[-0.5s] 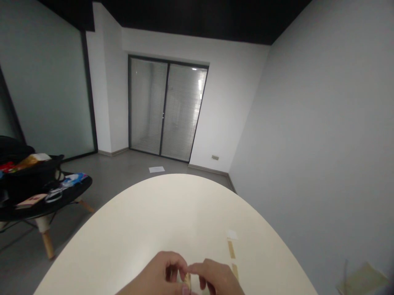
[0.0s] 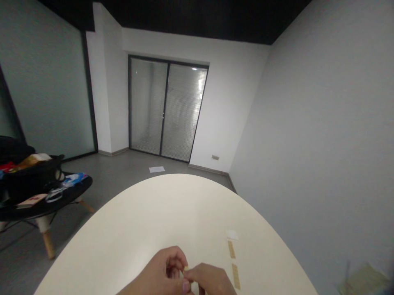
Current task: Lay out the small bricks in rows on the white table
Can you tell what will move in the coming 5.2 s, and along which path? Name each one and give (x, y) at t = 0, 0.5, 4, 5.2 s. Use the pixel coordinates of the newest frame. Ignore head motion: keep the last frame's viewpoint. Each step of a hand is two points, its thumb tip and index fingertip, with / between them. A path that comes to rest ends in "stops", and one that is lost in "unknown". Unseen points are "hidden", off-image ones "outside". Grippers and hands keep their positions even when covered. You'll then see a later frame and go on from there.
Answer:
short tan brick plate: (185, 271) (186, 268) hidden (248, 240)
left hand: (192, 288)/(184, 272) (191, 271)/(182, 266) outside (191, 267)/(185, 269)
right hand: (188, 294)/(183, 289) (193, 283)/(186, 276) (240, 236)/(238, 231) (191, 273)/(186, 273)

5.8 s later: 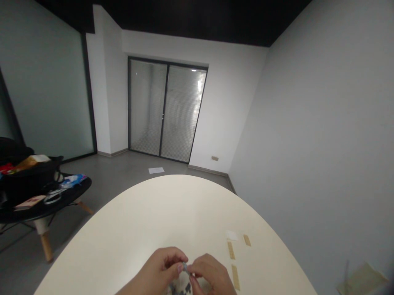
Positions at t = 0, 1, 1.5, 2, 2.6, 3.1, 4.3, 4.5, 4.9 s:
narrow gray brick plate: (185, 267) hidden hidden (245, 237) stops
right hand: (195, 276)/(186, 275) (246, 239)/(244, 239) (248, 242)/(246, 239) (249, 241)/(246, 239) (250, 237)/(248, 237) (249, 235)/(247, 231) (191, 274)/(187, 273) (191, 274)/(187, 277) (196, 275)/(187, 277)

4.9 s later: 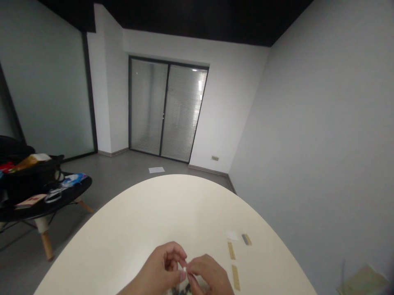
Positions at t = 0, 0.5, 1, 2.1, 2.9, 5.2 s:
tiny white brick: (185, 269) (186, 266) (203, 247) hidden hidden hidden
left hand: (188, 278)/(184, 261) (192, 271)/(183, 269) (189, 266)/(184, 266) (188, 265)/(184, 268) (186, 265)/(182, 267) outside
right hand: (196, 275)/(187, 277) (192, 274)/(186, 273) (210, 252)/(205, 252) (246, 243)/(242, 245) (247, 241)/(244, 238) outside

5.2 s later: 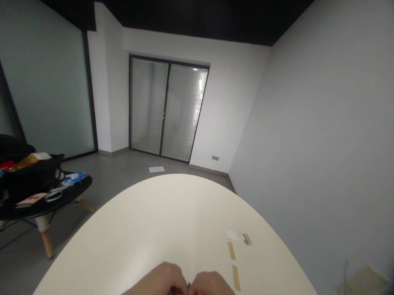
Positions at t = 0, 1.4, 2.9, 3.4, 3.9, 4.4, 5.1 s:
gray wedge brick: hidden (227, 241) (247, 246) (248, 251) stops
left hand: outside (181, 269)/(183, 274) outside outside unknown
right hand: outside (226, 246)/(226, 241) (250, 244)/(247, 248) (258, 235)/(256, 238) (256, 235)/(254, 239) (220, 249)/(217, 249) (191, 283)/(183, 268)

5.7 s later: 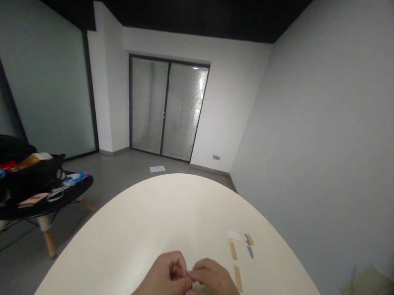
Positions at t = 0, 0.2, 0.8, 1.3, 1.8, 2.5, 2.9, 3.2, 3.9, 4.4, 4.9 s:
small white brick plate: (188, 274) (190, 275) (256, 250) (253, 249) (253, 249) (254, 249) (254, 247) hidden hidden hidden hidden
left hand: (191, 285)/(181, 278) (194, 286)/(181, 278) (193, 282)/(179, 276) (193, 278)/(179, 274) (192, 275)/(178, 272) (191, 273)/(177, 271) (182, 272)/(177, 272) (181, 291)/outside outside (183, 284)/(189, 283) (184, 280)/(190, 280)
right hand: (189, 292)/(186, 279) (196, 279)/(191, 280) (259, 251)/(256, 254) (257, 251)/(253, 260) (252, 252)/(251, 257) (254, 250)/(254, 249) (254, 248)/(254, 250) (245, 242)/(240, 244) (204, 273)/(198, 273) (194, 282)/(191, 280) (195, 280)/(189, 277)

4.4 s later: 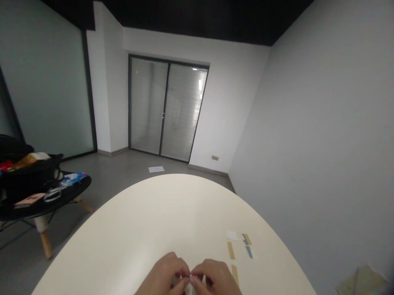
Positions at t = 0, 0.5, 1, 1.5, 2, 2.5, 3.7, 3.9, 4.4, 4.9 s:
small dark gray brick: hidden (189, 274) (200, 263) hidden hidden hidden (237, 247) stops
left hand: (181, 284)/(187, 283) (182, 279)/(188, 280) (185, 276)/(190, 272) (183, 270)/(187, 273) (183, 267)/(185, 272) (180, 269)/(185, 275) (184, 294)/outside outside outside (186, 268)/(186, 278)
right hand: (192, 281)/(189, 280) (193, 280)/(187, 277) (200, 264)/(197, 264) (240, 240)/(237, 239) (244, 248)/(238, 252) (242, 246)/(235, 249) (241, 238)/(236, 229) (237, 239)/(231, 230) (237, 239)/(231, 231) (203, 270)/(196, 265)

